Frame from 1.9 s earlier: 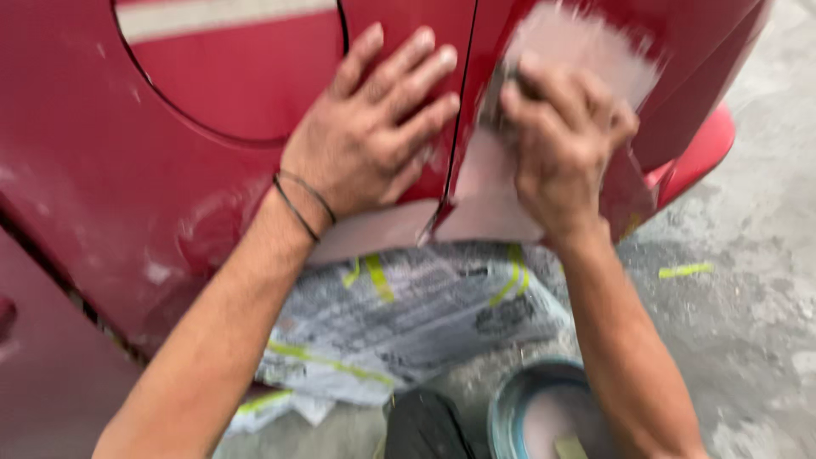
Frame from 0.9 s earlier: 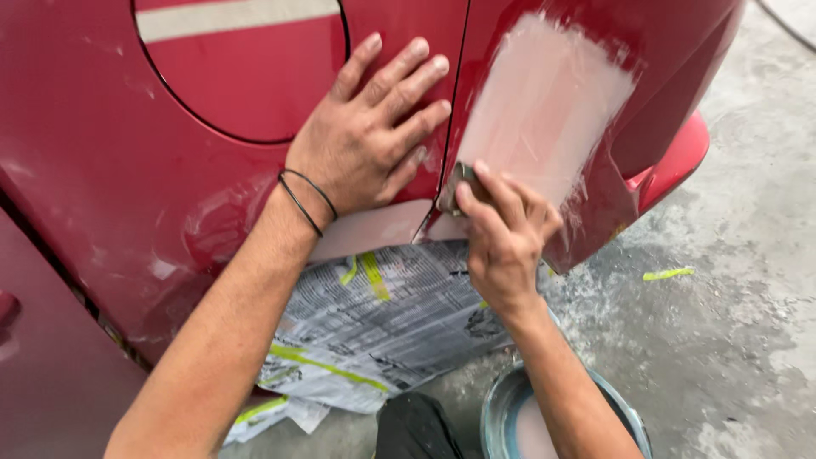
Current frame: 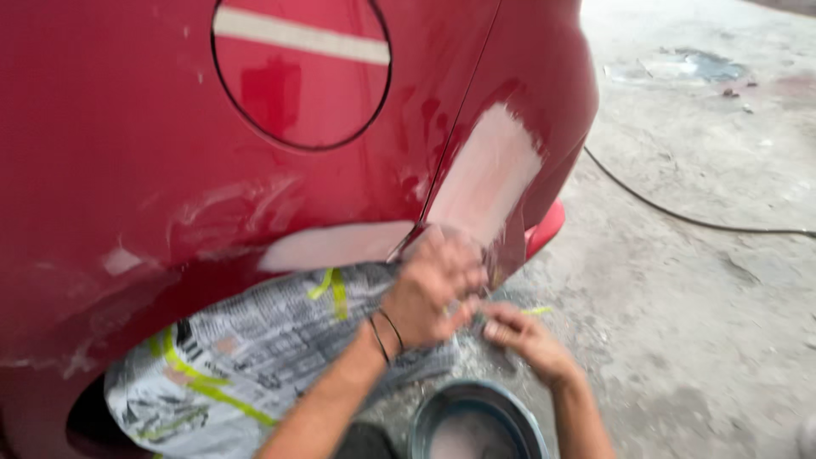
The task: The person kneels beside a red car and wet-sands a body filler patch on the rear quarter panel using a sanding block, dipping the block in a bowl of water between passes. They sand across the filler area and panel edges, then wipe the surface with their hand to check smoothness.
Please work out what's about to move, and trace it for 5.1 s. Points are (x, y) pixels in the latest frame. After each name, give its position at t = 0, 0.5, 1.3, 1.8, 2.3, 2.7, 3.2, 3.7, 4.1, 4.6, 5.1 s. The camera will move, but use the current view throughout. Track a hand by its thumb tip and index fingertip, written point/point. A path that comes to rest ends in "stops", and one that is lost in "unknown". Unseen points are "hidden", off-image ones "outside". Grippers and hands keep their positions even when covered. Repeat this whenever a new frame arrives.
sanding block wrapped in sandpaper: (485, 312) (510, 343) (559, 403) (483, 261) (429, 177) (430, 167) (451, 139) (440, 134) (447, 110) (433, 168) (431, 204)
left hand: (472, 303)/(481, 272) (480, 397)/(468, 377) (512, 389)/(545, 357) (488, 295)/(484, 262) (436, 198)/(446, 193) (438, 186)/(444, 188) (445, 174)/(451, 178) (435, 169)/(444, 172) (439, 143)/(462, 131) (444, 193)/(455, 182) (446, 224)/(452, 218)
right hand: (475, 331)/(466, 314) outside/(500, 457) (588, 364)/(558, 372) (488, 406)/(477, 388) (502, 401)/(487, 389) (502, 418)/(485, 393) (511, 413)/(491, 384) (510, 409)/(489, 383) (499, 418)/(477, 393) (493, 422)/(472, 398) (502, 425)/(477, 402)

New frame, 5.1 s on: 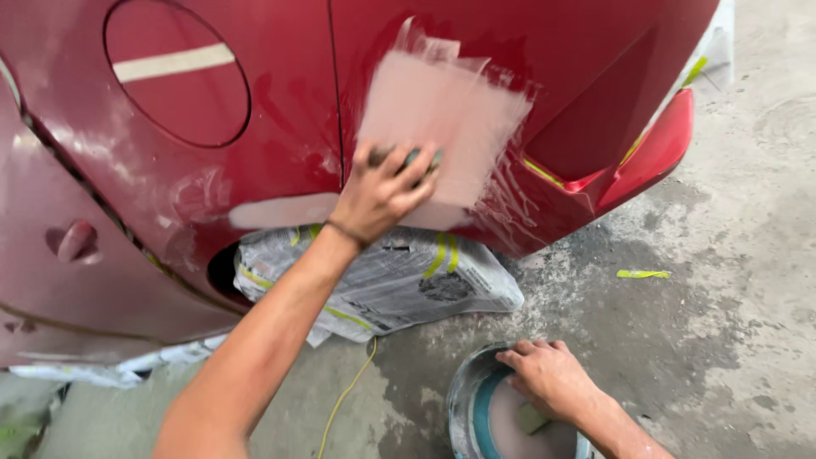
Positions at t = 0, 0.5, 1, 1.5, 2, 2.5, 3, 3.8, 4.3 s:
sanding block wrapped in sandpaper: (405, 158) (439, 161) (465, 153) (483, 111) (474, 105) (403, 161) (401, 174) (393, 127) (388, 99)
left hand: (426, 178)/(436, 170) (457, 184)/(461, 181) (478, 177)/(483, 176) (491, 137)/(497, 137) (475, 144)/(480, 146) (402, 197)/(411, 196) (403, 210)/(411, 208) (398, 153)/(406, 153) (405, 124)/(424, 107)
right hand: (520, 382)/(504, 353) (521, 379)/(509, 350) (525, 376)/(512, 345) (532, 372)/(520, 343) (528, 369)/(517, 341) (539, 362)/(526, 334) (545, 367)/(533, 340) (538, 357)/(527, 333) (537, 355)/(528, 331)

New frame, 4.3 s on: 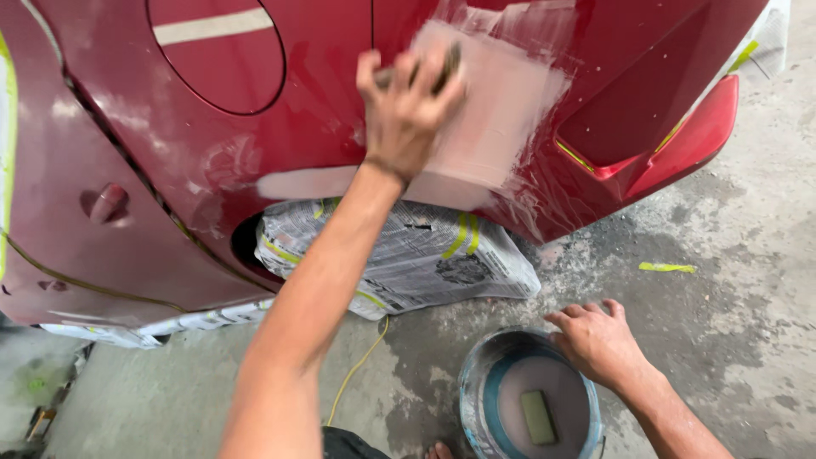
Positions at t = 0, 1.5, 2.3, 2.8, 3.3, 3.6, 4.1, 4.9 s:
sanding block wrapped in sandpaper: (421, 71) (466, 85) (540, 47) (540, 63) (490, 74) (459, 81) (427, 66) (397, 130)
left hand: (436, 98)/(457, 81) (485, 113)/(502, 96) (538, 90)/(552, 87) (533, 103)/(551, 95) (496, 111)/(510, 104) (470, 129)/(475, 133) (438, 106)/(455, 92) (414, 143)/(411, 127)
right hand: (553, 341)/(545, 317) (548, 350)/(537, 326) (537, 346)/(525, 323) (545, 347)/(534, 324) (546, 346)/(537, 324) (547, 341)/(537, 318) (548, 342)/(534, 319) (534, 347)/(522, 326)

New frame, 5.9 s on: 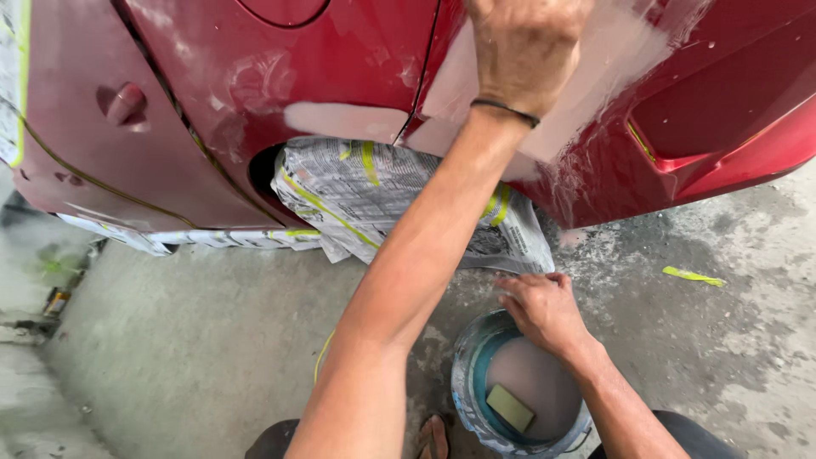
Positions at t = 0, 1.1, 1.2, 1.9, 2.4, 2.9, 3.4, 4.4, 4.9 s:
sanding block wrapped in sandpaper: hidden (639, 432) (651, 447) (628, 220) (569, 126) (542, 107) (510, 108) (551, 36) (538, 73)
left hand: (554, 20)/(578, 5) (567, 393)/(549, 403) (570, 394)/(549, 402) outside (557, 341)/(557, 297) (558, 344)/(567, 313) (487, 308)/(469, 305) (449, 281)/(439, 296) (458, 266)/(453, 284)
right hand: (510, 303)/(505, 286) (657, 419)/(660, 417) (663, 430)/(666, 430) (615, 202)/(656, 181) (557, 120)/(559, 93) (542, 141)/(528, 135) (507, 125)/(508, 102) (540, 83)/(554, 41) (543, 68)/(555, 23)

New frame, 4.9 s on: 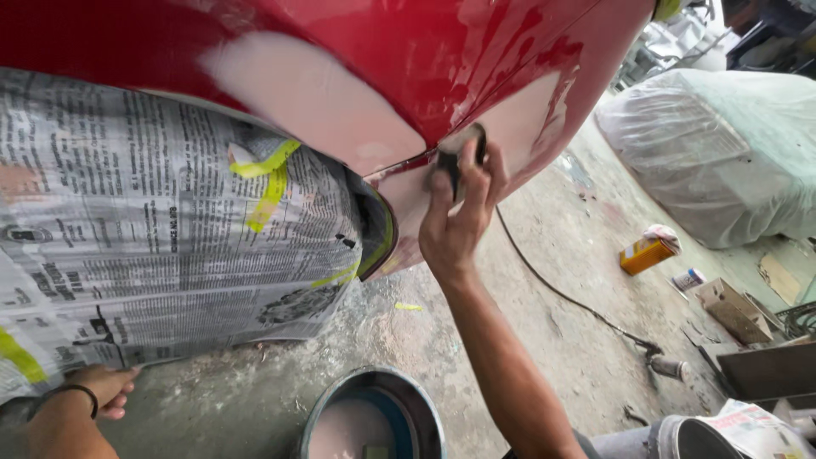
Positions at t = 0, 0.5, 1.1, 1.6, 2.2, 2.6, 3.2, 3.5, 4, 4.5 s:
sanding block wrapped in sandpaper: (460, 156) (516, 119) (485, 139) (455, 170) (450, 169) (481, 137) (461, 161) (447, 204) (400, 184) (403, 182)
left hand: (163, 354)/(150, 385) (152, 357)/(138, 386) (150, 390)/(134, 419) (132, 396)/(114, 427) (141, 393)/(120, 422) (152, 404)/(128, 434) (184, 383)/(156, 402) (212, 382)/(183, 386) (237, 454)/outside (219, 438)/(190, 447)
right hand: (469, 155)/(495, 130) (513, 132)/(525, 103) (484, 146)/(501, 127) (437, 198)/(454, 179) (428, 198)/(443, 178) (455, 168)/(478, 141) (443, 166)/(466, 144) (420, 189)/(438, 173) (403, 208)/(405, 193) (408, 220)/(410, 205)

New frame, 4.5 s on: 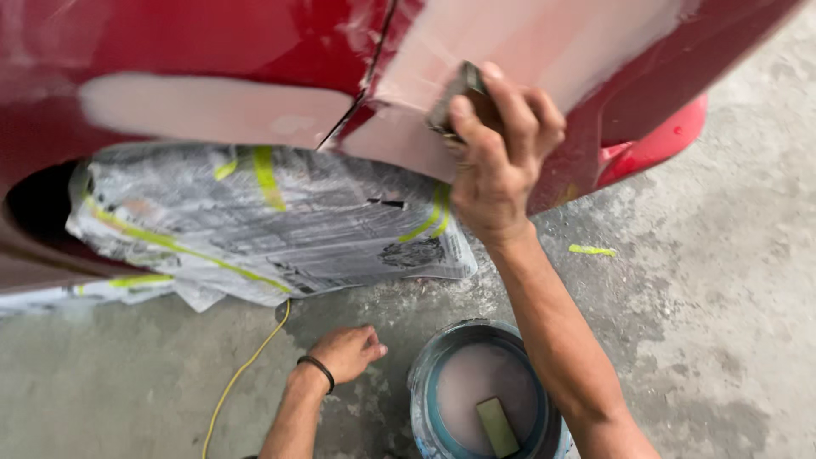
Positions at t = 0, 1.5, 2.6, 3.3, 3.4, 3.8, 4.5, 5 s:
sanding block wrapped in sandpaper: (465, 106) outside (549, 19) outside (555, 22) (548, 65) (502, 125) (483, 137)
left hand: (380, 351)/(367, 351) (478, 324)/(478, 305) (483, 325)/(477, 312) (483, 325)/(474, 317) (482, 325)/(474, 317) (483, 329)/(474, 319) (460, 335)/(451, 328) (461, 330)/(451, 321)
right hand: (487, 153)/(479, 135) outside (545, 36)/outside outside (561, 13)/outside (541, 73)/(579, 29) (495, 157)/(488, 143) (500, 129)/(488, 111)

